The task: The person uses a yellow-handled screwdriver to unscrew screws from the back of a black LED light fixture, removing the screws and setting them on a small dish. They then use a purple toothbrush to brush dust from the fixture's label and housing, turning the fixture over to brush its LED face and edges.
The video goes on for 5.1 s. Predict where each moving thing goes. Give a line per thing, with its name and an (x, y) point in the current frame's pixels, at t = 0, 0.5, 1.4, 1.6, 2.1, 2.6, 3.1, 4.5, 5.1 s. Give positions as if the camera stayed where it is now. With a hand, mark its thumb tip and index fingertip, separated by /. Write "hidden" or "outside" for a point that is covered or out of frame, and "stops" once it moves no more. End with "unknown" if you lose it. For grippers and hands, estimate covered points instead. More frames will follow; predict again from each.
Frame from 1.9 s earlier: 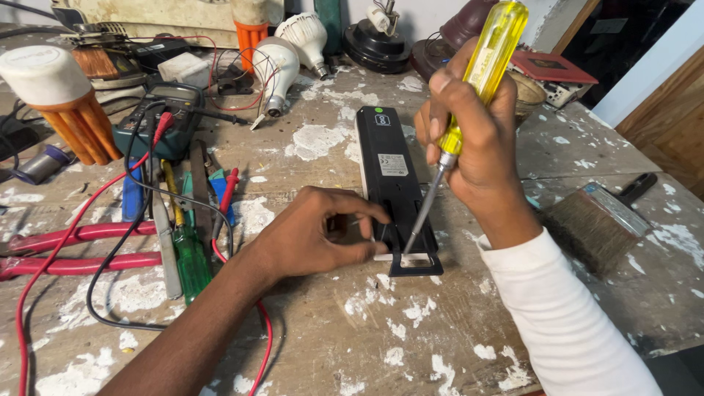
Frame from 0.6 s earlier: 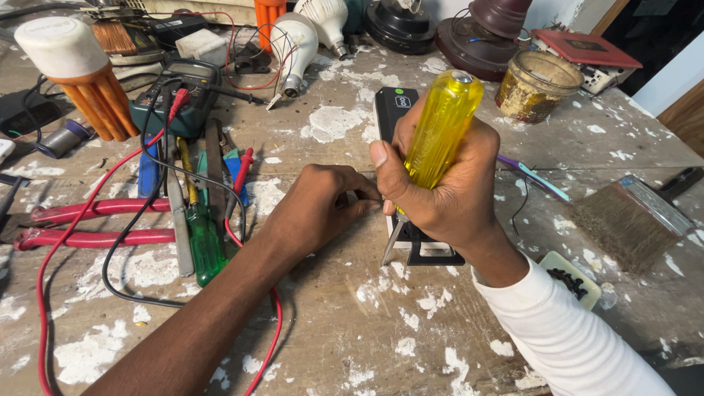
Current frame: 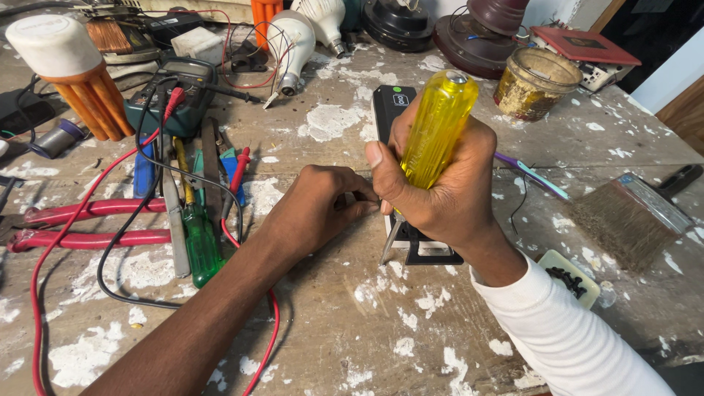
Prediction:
yellow-handled screwdriver: (426, 157) (427, 157) (527, 113) (516, 120) (443, 154) (438, 159) (454, 148) (543, 116) (542, 116)
right hand: (374, 149)/(403, 156) (374, 148)/(404, 157) (503, 71)/(510, 88) (478, 86)/(483, 92) (398, 131)/(420, 151) (391, 137)/(415, 166) (407, 126)/(425, 151) (509, 68)/(512, 110) (510, 74)/(520, 106)

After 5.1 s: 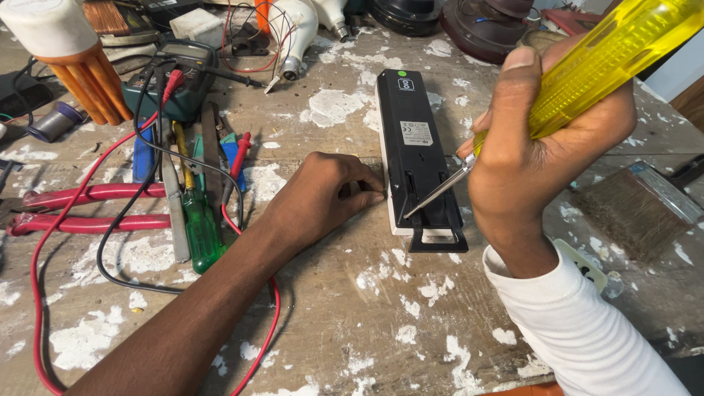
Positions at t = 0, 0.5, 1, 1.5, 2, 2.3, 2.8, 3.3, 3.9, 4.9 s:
yellow-handled screwdriver: (553, 99) (466, 121) (484, 123) (460, 121) (492, 116) (544, 94) (549, 90) (537, 104) (456, 94) (419, 133)
black LED light fixture: (418, 155) (418, 155) (418, 155) (418, 155) (418, 155) (418, 155) (418, 155) (425, 156) (396, 132) (396, 132)
left hand: (375, 201)/(381, 189) (385, 208)/(388, 183) (399, 217)/(412, 182) (395, 226)/(410, 177) (396, 231)/(421, 175) (394, 230)/(419, 174) (396, 232)/(421, 175) (410, 238)/(417, 180) (414, 213)/(409, 203) (390, 180)/(385, 188)
right hand: (521, 54)/(531, 88) (422, 96)/(436, 123) (438, 89)/(454, 122) (417, 96)/(432, 127) (453, 71)/(463, 111) (518, 59)/(536, 54) (524, 61)/(546, 58) (514, 58)/(548, 66) (431, 61)/(420, 85) (421, 233)/(407, 211)

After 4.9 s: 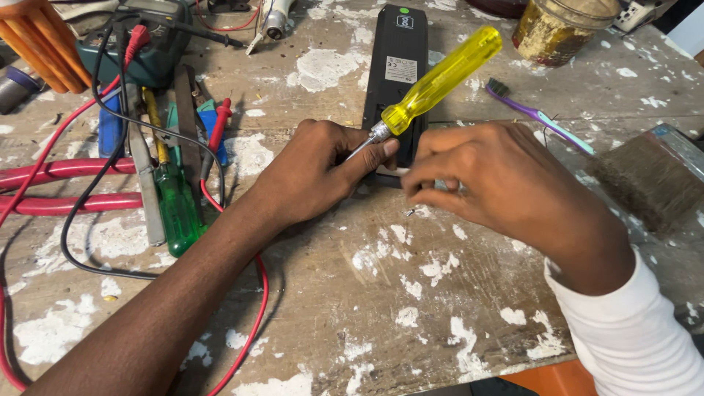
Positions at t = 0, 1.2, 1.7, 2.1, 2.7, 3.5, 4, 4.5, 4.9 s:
yellow-handled screwdriver: (420, 98) (400, 86) (417, 78) (390, 63) (388, 48) outside (570, 3) (571, 9) (574, 11)
black LED light fixture: (394, 92) (410, 98) stops
tiny screw: hidden (404, 167) (426, 138) hidden hidden (388, 117) (388, 121) (392, 126) (394, 131)
left hand: (389, 150)/(384, 160) (382, 138)/(390, 170) (401, 145)/(391, 194) (396, 150)/(404, 149) (396, 160)/(402, 154) (373, 124)/(388, 119) (373, 124)/(389, 121) (378, 133)/(394, 134) (381, 138)/(396, 139)
right hand: (423, 208)/(407, 184) (419, 176)/(412, 160) (428, 147)/(432, 141) (415, 161)/(416, 130) (374, 73)/(355, 71) outside outside (623, 0)/(570, 7) outside/(575, 8)

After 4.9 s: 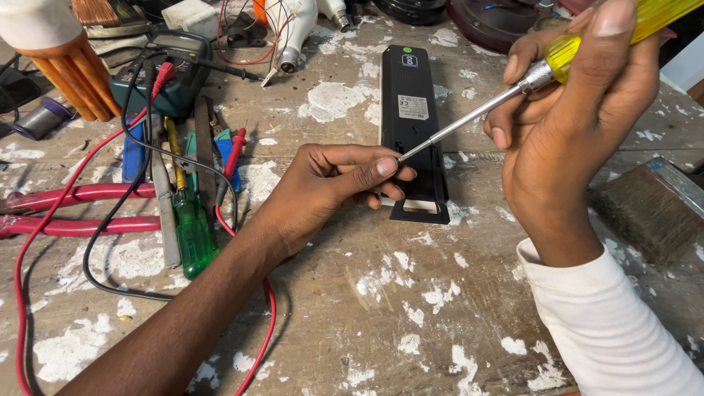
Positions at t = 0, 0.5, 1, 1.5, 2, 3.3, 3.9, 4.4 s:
yellow-handled screwdriver: (565, 57) (572, 55) (544, 63) (499, 81) (506, 63) (507, 76) (503, 84) (480, 88)
tiny screw: (398, 160) (402, 166) (412, 186) (404, 191) (400, 189) hidden hidden hidden
left hand: (386, 166)/(400, 166) (381, 184)/(387, 153) (384, 217)/(396, 176) (389, 218)/(397, 189) (388, 218)/(402, 181) (391, 217)/(403, 183) (392, 216)/(405, 181) (388, 215)/(406, 175)
right hand: (610, 51)/(566, 54) (616, 54)/(568, 56) (590, 30)/(542, 60) (520, 47)/(506, 56) (494, 60)/(488, 50) (479, 82)/(490, 69) (469, 93)/(490, 81) (469, 90)/(457, 114)

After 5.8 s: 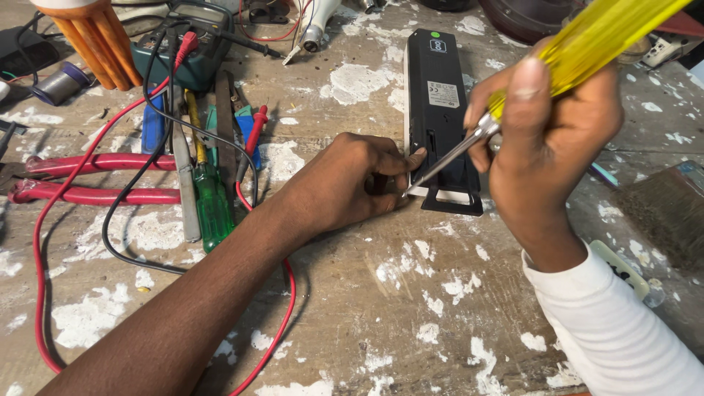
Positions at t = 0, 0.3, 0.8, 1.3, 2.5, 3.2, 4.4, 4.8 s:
yellow-handled screwdriver: (552, 68) (586, 53) (574, 60) (567, 65) (538, 85) (528, 75) (511, 73) (533, 92)
black LED light fixture: (441, 117) (441, 117) (442, 117) (443, 117) (442, 117) (442, 116) (443, 139) (447, 126)
left hand: (394, 200)/(416, 175) (398, 199)/(416, 176) (398, 201)/(410, 182) (395, 203)/(405, 187) (410, 196)/(422, 162) (409, 192)/(423, 164) (432, 242)/(442, 189) (435, 166)/(451, 153)
right hand: (531, 71)/(519, 73) (565, 53)/(566, 34) (546, 61)/(560, 39) (536, 68)/(558, 43) (493, 95)/(532, 68) (488, 81)/(519, 44) (470, 83)/(468, 122) (484, 93)/(487, 125)

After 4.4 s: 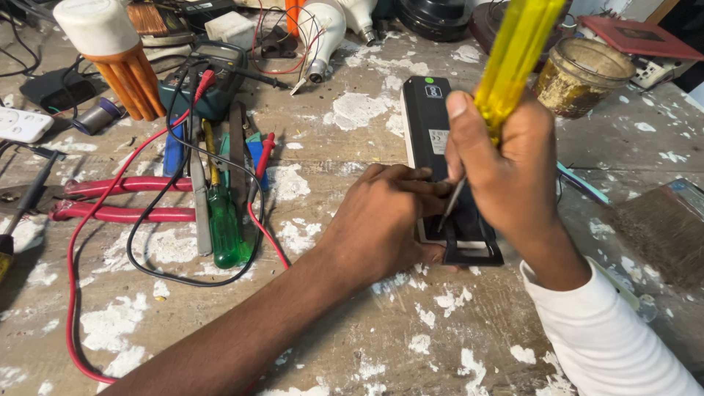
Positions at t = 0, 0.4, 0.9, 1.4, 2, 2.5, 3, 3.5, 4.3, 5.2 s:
yellow-handled screwdriver: (495, 101) (515, 118) (499, 95) (497, 121) (505, 121) (512, 124) (511, 132) (509, 147) (493, 110) (498, 121)
left hand: (432, 258)/(440, 207) (430, 185)/(445, 173) (505, 125)/(515, 50) (489, 133)/(508, 99) (465, 143)/(486, 164) (473, 197)/(490, 196) (457, 211)/(470, 207) (448, 225)/(451, 211) (446, 201)/(457, 198) (445, 213)/(453, 206)
right hand: (457, 110)/(459, 145) (470, 119)/(476, 147) (449, 135)/(454, 138) (603, 108)/(551, 78) (538, 126)/(472, 123) (531, 158)/(490, 125) (507, 178)/(475, 149) (499, 212)/(479, 162) (507, 132)/(459, 135) (514, 150)/(451, 147)

